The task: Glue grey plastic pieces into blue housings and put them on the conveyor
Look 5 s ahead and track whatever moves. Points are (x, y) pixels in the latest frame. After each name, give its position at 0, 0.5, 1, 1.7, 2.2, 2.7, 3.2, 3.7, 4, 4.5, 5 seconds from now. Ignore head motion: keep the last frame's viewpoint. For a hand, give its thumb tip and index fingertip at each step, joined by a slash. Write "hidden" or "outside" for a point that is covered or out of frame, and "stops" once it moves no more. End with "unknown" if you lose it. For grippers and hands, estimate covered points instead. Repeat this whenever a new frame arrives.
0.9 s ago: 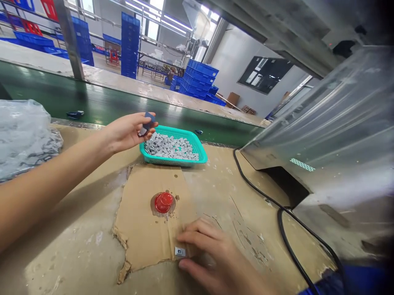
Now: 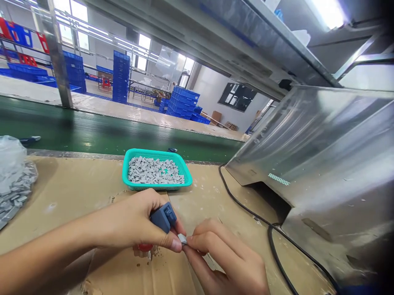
blue plastic housing: (163, 217) (162, 209) (141, 166) (149, 171) (155, 179) (150, 166) (111, 148) (81, 135) stops
blue plastic housing: (172, 150) (172, 150) (172, 150) (172, 150) (172, 150) (172, 150) (172, 150) (126, 123) (143, 150) (142, 157) (139, 159)
small grey plastic piece: (183, 239) (178, 224) (152, 234) (162, 214) (163, 178) hidden hidden hidden hidden hidden hidden
small grey plastic piece: hidden hidden hidden hidden hidden hidden hidden hidden hidden (157, 169) (158, 209)
left hand: (184, 247)/(182, 240) (177, 231)/(178, 225) (151, 175)/(150, 169) (154, 178)/(155, 169) (162, 188)/(160, 184) (155, 158)/(157, 156) (101, 143)/(104, 132) (121, 138)/(123, 134) (151, 161)/(152, 161) (163, 171)/(161, 169) (159, 174)/(158, 165)
right hand: (189, 242)/(187, 260) (188, 231)/(181, 230) (161, 237)/(153, 244) (171, 219)/(166, 223) (169, 182)/(165, 179) (156, 169)/(151, 166) (168, 177)/(162, 177) (171, 171)/(163, 169) (165, 168)/(161, 166) (164, 170)/(160, 172) (166, 212)/(161, 215)

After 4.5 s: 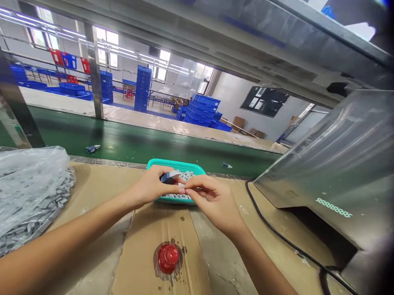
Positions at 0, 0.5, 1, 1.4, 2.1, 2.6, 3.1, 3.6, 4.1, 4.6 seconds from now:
blue plastic housing: (169, 176) (167, 183) (163, 186) (160, 184) (190, 202) (175, 175) (157, 158) (141, 142) stops
blue plastic housing: (227, 166) (227, 166) (227, 166) (227, 166) (227, 166) (227, 166) (227, 166) (197, 149) (206, 149) (162, 186)
small grey plastic piece: (182, 187) (181, 231) (174, 258) (174, 257) (193, 187) hidden hidden hidden hidden hidden
small grey plastic piece: hidden hidden hidden hidden hidden hidden hidden hidden (196, 183) (180, 192)
left hand: (188, 191)/(184, 186) (184, 193)/(181, 181) (179, 183)/(177, 181) (170, 175)/(173, 173) (190, 193)/(188, 179) (171, 167)/(177, 165) (134, 148)/(139, 138) (173, 159)/(178, 154) (180, 167)/(180, 162) (182, 191)/(172, 198)
right hand: (189, 189)/(184, 190) (190, 236)/(185, 240) (188, 260)/(176, 269) (187, 263)/(174, 272) (199, 191)/(196, 189) (189, 180)/(181, 167) (179, 179)/(179, 176) (201, 187)/(195, 186) (198, 182)/(201, 184) (187, 198)/(179, 200)

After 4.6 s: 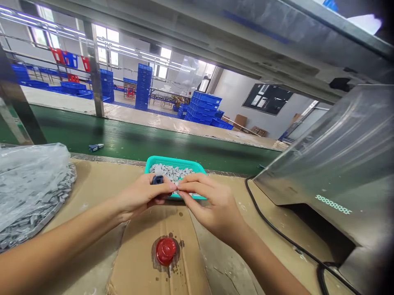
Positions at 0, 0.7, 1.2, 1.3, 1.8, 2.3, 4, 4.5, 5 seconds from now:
blue plastic housing: (158, 179) (145, 197) (159, 188) (162, 189) (173, 193) (172, 192) (85, 150) stops
blue plastic housing: hidden (235, 175) (235, 175) (235, 175) (235, 175) (235, 175) (222, 167) (159, 169) (146, 168)
small grey plastic piece: (177, 187) (173, 250) (170, 248) (169, 250) (189, 210) (177, 194) hidden hidden hidden
small grey plastic piece: hidden hidden hidden hidden hidden hidden hidden (182, 173) (170, 182)
left hand: (179, 185)/(169, 193) (169, 172)/(172, 177) (167, 180)/(172, 179) (168, 182)/(173, 178) (177, 199)/(179, 189) (178, 199)/(178, 190) (225, 168)/(222, 165) (159, 163)/(159, 162) (172, 180)/(161, 174)
right hand: (183, 192)/(175, 194) (184, 260)/(175, 267) (180, 257)/(170, 265) (180, 258)/(171, 266) (197, 222)/(191, 220) (185, 199)/(179, 198) (179, 178)/(176, 174) (183, 170)/(180, 171) (180, 186)/(171, 187)

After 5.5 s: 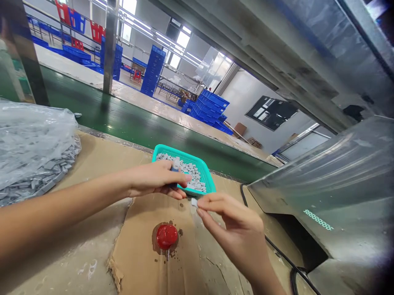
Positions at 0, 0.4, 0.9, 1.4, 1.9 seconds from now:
blue plastic housing: (175, 167) (171, 164) (174, 163) (183, 169) (189, 170)
small grey plastic piece: (195, 202) (174, 236) (172, 236) (176, 234) (192, 170)
left hand: (192, 180)/(184, 177) (173, 176)/(178, 163) (183, 169)/(184, 163) (184, 176)/(180, 168) (189, 180)/(179, 170)
right hand: (200, 212)/(196, 214) (185, 241)/(175, 242) (187, 244)/(175, 244) (193, 239)/(179, 241) (198, 176)/(193, 173)

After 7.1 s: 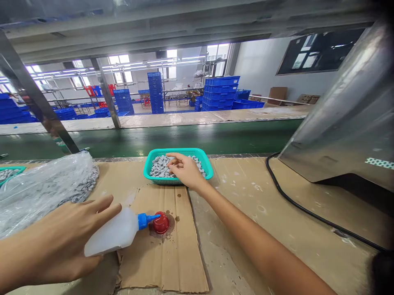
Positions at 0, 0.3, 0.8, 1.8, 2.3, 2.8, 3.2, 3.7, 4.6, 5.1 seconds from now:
white glue bottle with blue nozzle: hidden hidden (100, 203) (60, 160) (42, 142) stops
right hand: (171, 167)/(165, 156) (171, 166)/(165, 156) (169, 163)/(165, 155) (168, 156)/(168, 155) (185, 161)/(180, 163) (185, 169)/(178, 169) (186, 168)/(179, 170) (184, 165)/(180, 168) (181, 164)/(179, 169) (188, 167)/(180, 169)

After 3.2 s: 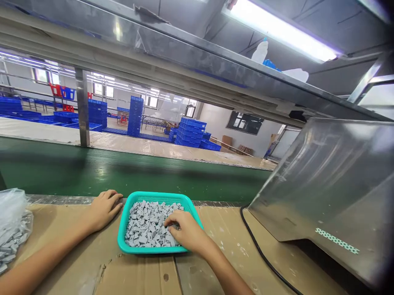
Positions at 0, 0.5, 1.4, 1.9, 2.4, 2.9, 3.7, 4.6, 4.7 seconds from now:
left hand: (121, 201)/(123, 197) (109, 188)/(116, 184) (109, 189)/(119, 189) (109, 190)/(119, 188) (110, 188)/(119, 187) (113, 186)/(118, 185) (110, 186)/(117, 184) (113, 188)/(122, 186) (113, 187)/(121, 185)

